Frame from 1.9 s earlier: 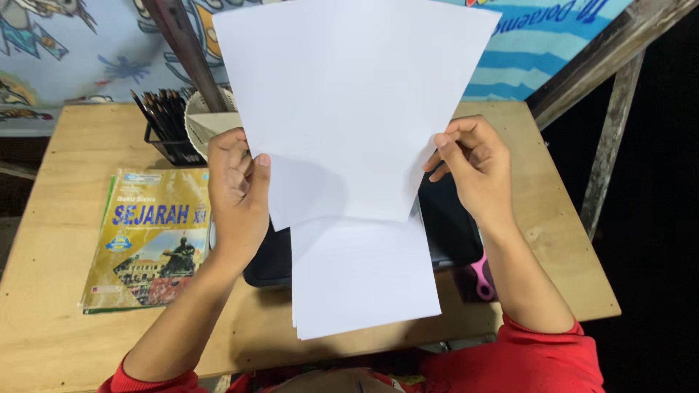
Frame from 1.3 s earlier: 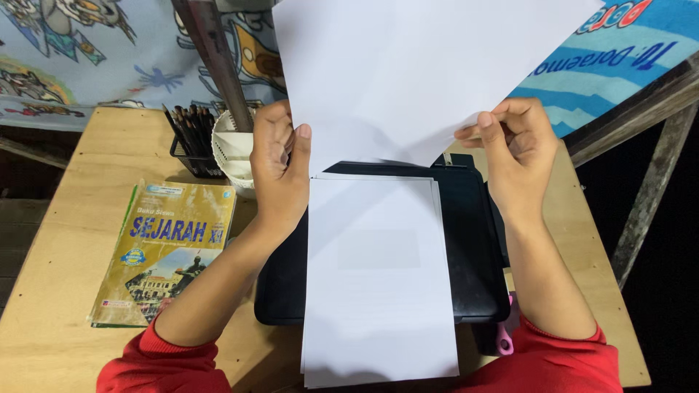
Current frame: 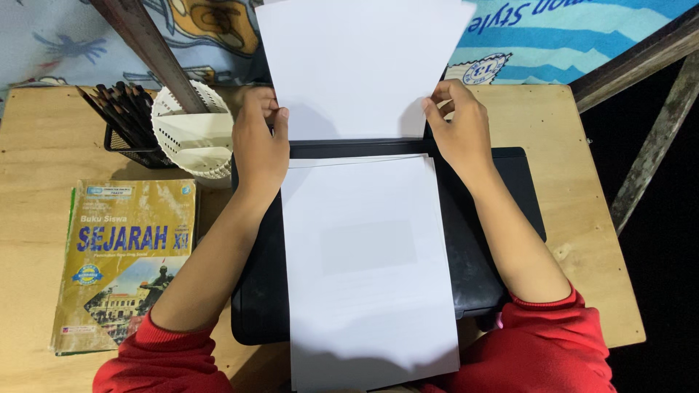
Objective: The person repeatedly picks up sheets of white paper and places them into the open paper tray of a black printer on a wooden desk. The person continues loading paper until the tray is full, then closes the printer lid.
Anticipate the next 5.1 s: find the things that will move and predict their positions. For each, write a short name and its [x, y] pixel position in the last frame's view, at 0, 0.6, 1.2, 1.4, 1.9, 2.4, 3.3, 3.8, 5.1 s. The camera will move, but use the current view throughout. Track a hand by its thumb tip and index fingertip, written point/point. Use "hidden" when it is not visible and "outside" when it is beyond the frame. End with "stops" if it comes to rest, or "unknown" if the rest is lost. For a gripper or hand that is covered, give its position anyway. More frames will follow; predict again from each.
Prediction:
white paper sheet with faint gray rectangle: [369, 267] [369, 267] [369, 267] [369, 267] [369, 267] [369, 267] [365, 234] [370, 223] [337, 66]
left hand: [285, 109]/[274, 97] [280, 110]/[269, 98] [285, 115]/[271, 75] [284, 116]/[267, 64] [277, 121]/[267, 62] [267, 115]/[242, 63] [314, 243]/[290, 201] [305, 219]/[293, 214] [246, 128]/[224, 126]
right hand: [426, 103]/[432, 96] [421, 101]/[427, 105] [426, 100]/[436, 102] [422, 102]/[454, 69] [419, 104]/[446, 60] [435, 120]/[434, 104] [405, 238]/[432, 193] [405, 228]/[431, 189] [448, 99]/[463, 101]

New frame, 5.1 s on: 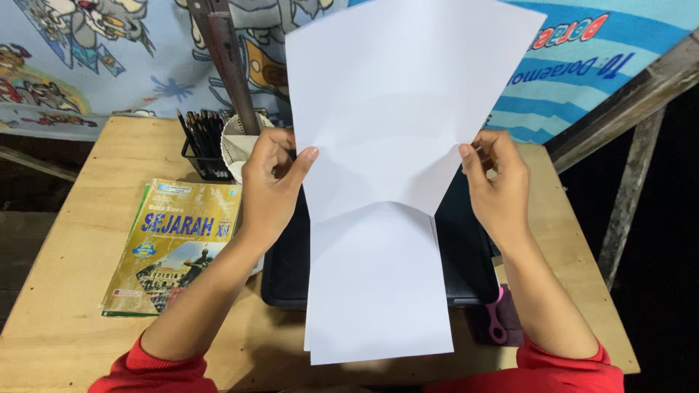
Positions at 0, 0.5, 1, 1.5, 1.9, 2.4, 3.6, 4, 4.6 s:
white paper sheet with faint gray rectangle: [388, 115] [393, 75] [394, 98] [386, 111] [387, 114] [387, 114] [377, 133] stops
white paper sheet: [378, 282] [378, 282] [378, 282] [378, 282] [378, 282] [378, 282] [378, 282] [378, 282] [381, 256]
left hand: [317, 150]/[301, 148] [333, 127]/[322, 122] [330, 122]/[321, 121] [327, 138]/[322, 132] [331, 146]/[324, 140] [327, 136]/[316, 102] [313, 145]/[332, 119] [324, 223]/[318, 190] [325, 240]/[320, 213]
right hand: [461, 145]/[472, 147] [455, 123]/[464, 124] [457, 119]/[461, 119] [434, 146]/[436, 145] [442, 143]/[446, 145] [442, 143]/[458, 122] [428, 176]/[434, 162] [415, 240]/[426, 207] [411, 254]/[427, 221]

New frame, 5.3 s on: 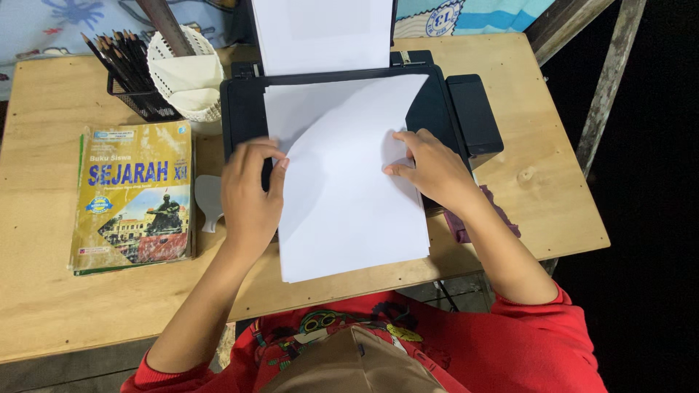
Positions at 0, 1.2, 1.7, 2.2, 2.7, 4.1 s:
white paper sheet: [349, 180] outside outside outside outside outside
left hand: [285, 160]/[277, 156] [221, 23]/outside outside [254, 6]/[253, 0] [268, 31]/[261, 22] [268, 36]/[255, 18]
right hand: [386, 173]/[400, 137] outside outside outside [398, 21]/[399, 14] [402, 22]/[412, 0]

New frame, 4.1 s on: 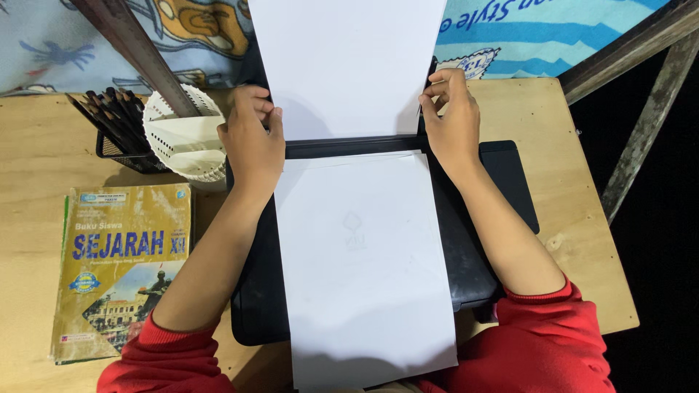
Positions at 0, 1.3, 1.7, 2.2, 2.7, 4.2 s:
white paper sheet: [347, 63] [338, 83] [338, 83] [338, 83] [338, 83] hidden
white paper sheet with faint logo: [363, 264] [363, 264] [363, 264] [358, 239] [361, 242] [327, 143]
left hand: [278, 112]/[265, 96] [291, 188]/[265, 160] [308, 223]/[281, 198] [314, 225]/[289, 188] [289, 216]/[266, 174] [218, 189]/[190, 146]
right hand: [423, 99]/[435, 80] [405, 206]/[415, 173] [407, 228]/[426, 181] [398, 227]/[421, 179] [396, 226]/[421, 180] [436, 146]/[442, 147]

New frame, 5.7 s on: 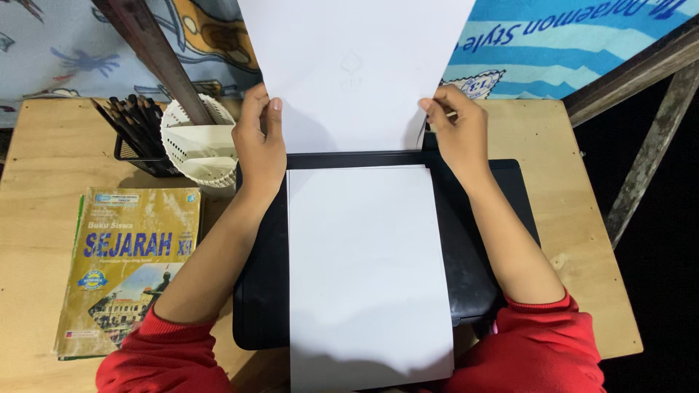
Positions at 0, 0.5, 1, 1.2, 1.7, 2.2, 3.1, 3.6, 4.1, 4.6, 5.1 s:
white paper sheet: [367, 273] [367, 273] [367, 273] [367, 273] [367, 273] [367, 273] [367, 273] [367, 273] [364, 246] [358, 224] [357, 186]
left hand: [278, 101]/[278, 88] [287, 112]/[276, 102] [287, 115]/[269, 75] [296, 126]/[271, 76] [286, 128]/[273, 70] [270, 116]/[250, 63] [316, 251]/[283, 207] [309, 233]/[284, 206] [307, 217]/[287, 196] [292, 202]/[281, 199] [269, 210]/[263, 181]
right hand: [422, 103]/[425, 105] [419, 115]/[427, 119] [421, 123]/[439, 104] [417, 128]/[443, 84] [409, 129]/[436, 81] [412, 132]/[418, 103] [401, 259]/[429, 196] [401, 260]/[428, 201] [397, 255]/[427, 199] [410, 225]/[424, 189] [437, 185]/[441, 189]

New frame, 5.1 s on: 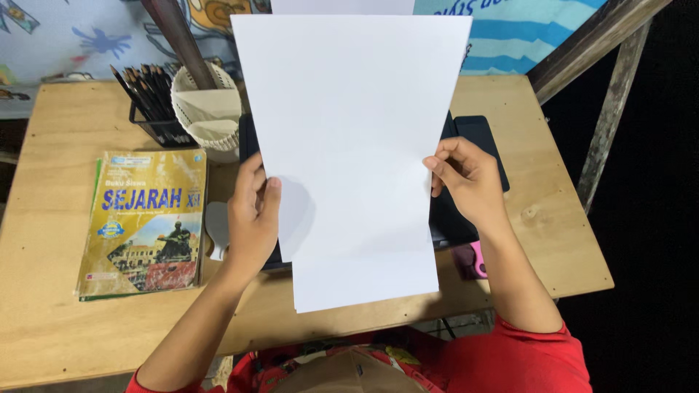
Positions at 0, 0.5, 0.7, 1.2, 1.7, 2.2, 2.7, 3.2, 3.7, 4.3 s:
white paper sheet: [352, 147] [358, 75] [362, 39] outside outside [374, 16] [358, 27] [361, 33] [357, 37] [354, 52]
left hand: [276, 182]/[270, 156] [264, 157]/[259, 128] [261, 137]/[257, 111] [271, 68]/[265, 46] [292, 63]/[293, 49] [296, 78]/[295, 64] [290, 88]/[284, 72] [292, 92]/[285, 75] [299, 111]/[268, 51] [290, 108]/[269, 51]
right hand: [428, 158]/[431, 161] [457, 114]/[462, 111] [466, 100]/[471, 94] [479, 36]/[487, 35] [448, 46]/[453, 45] [443, 54]/[445, 54] [422, 87]/[428, 88] [422, 97]/[434, 85] [416, 95]/[439, 43] [414, 111]/[435, 57]

